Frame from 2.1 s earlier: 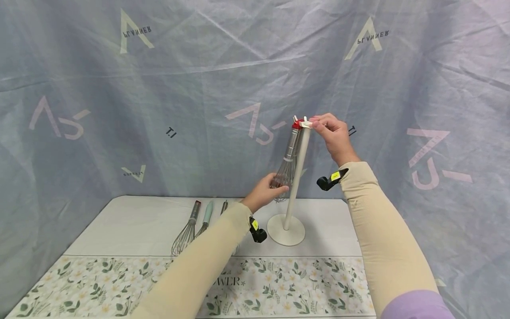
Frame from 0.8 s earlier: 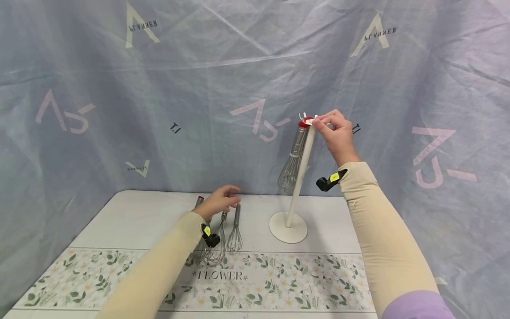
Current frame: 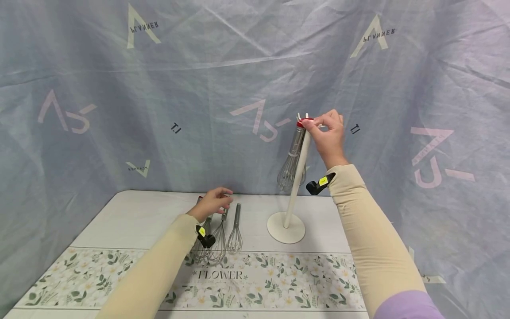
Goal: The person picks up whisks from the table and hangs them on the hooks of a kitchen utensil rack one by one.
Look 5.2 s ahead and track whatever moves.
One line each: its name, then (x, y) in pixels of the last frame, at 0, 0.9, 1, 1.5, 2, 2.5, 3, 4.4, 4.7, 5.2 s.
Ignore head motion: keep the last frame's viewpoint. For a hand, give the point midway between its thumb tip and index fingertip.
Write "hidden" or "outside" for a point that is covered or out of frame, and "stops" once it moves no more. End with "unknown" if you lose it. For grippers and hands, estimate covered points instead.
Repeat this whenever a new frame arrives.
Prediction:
steel whisk with red cap: (196, 217) (196, 217) (196, 217) (196, 217) (196, 217) (190, 223) (191, 220) (189, 205) (192, 197) (203, 182)
left hand: (234, 196) (225, 192) (220, 192) (199, 203) (194, 213) (195, 216) (194, 216) (194, 201) (198, 193) (209, 178)

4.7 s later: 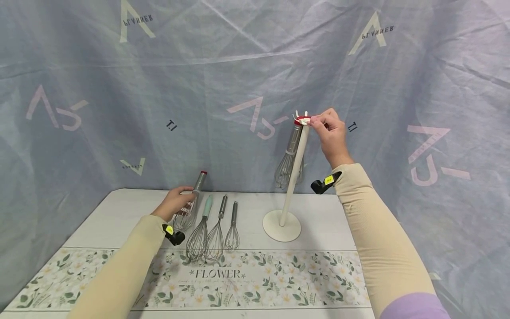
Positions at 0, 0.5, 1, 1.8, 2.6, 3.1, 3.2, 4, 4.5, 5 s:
steel whisk with red cap: (192, 199) (203, 184) (219, 168) (239, 149) (259, 147) (266, 149) (267, 149) (265, 149) (270, 154) (277, 158)
left hand: (195, 191) (206, 176) (221, 161) (239, 143) (260, 142) (267, 145) (268, 145) (266, 145) (269, 150) (273, 159)

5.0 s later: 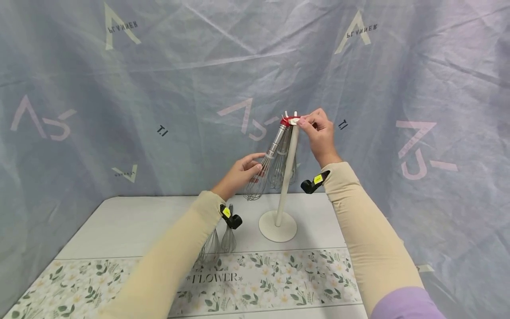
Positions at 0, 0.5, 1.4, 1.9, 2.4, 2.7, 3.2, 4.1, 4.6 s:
steel whisk with red cap: (267, 159) (277, 155) stops
left hand: (264, 160) (265, 168) (240, 182) (199, 198) (175, 206) (157, 215) (147, 226) (162, 212) (187, 211)

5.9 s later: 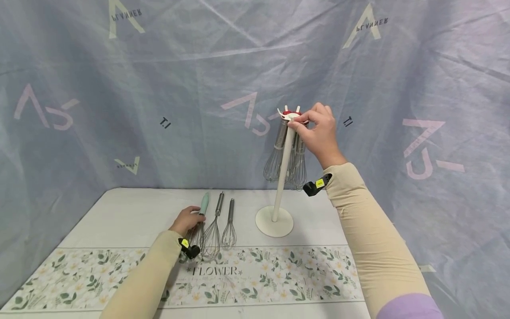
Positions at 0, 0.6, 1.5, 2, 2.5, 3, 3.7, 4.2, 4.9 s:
whisk with mint green handle: (200, 221) (200, 220) (197, 208) (195, 201) (200, 191) (207, 183) (219, 178) (233, 169) (246, 158)
left hand: (202, 213) (202, 212) (197, 201) (197, 191) (204, 180) (211, 173) (225, 166) (239, 157) (253, 146)

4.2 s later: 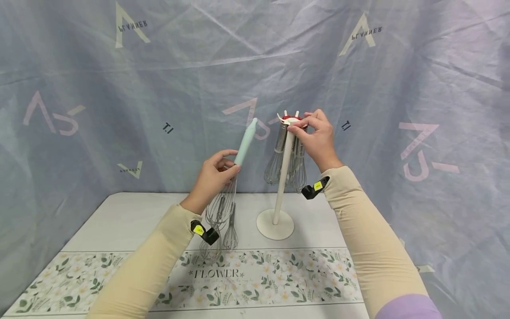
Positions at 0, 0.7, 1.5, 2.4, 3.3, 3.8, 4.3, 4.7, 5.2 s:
whisk with mint green handle: (234, 171) (247, 160) (254, 160) (261, 163) (275, 163) (276, 162) (277, 158) stops
left hand: (240, 160) (253, 148) (260, 150) (264, 157) (273, 176) (275, 177) (270, 177) (253, 179) (229, 183)

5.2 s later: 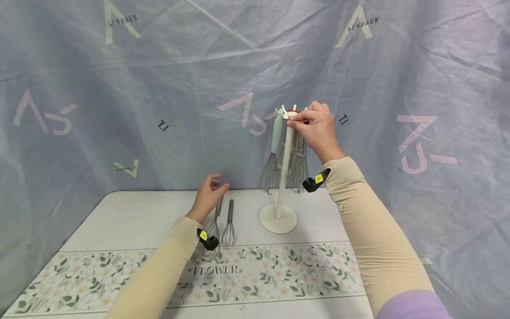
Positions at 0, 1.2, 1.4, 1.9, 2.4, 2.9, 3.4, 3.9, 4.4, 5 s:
steel whisk with hanging loop: (215, 222) (215, 222) (215, 222) (198, 218) (198, 216) (190, 211) (182, 198) (184, 198) (193, 195) (206, 186)
left hand: (226, 181) (211, 206) (214, 208) (217, 211) (216, 211) (211, 202) (208, 190) (216, 183) (218, 174) (221, 166)

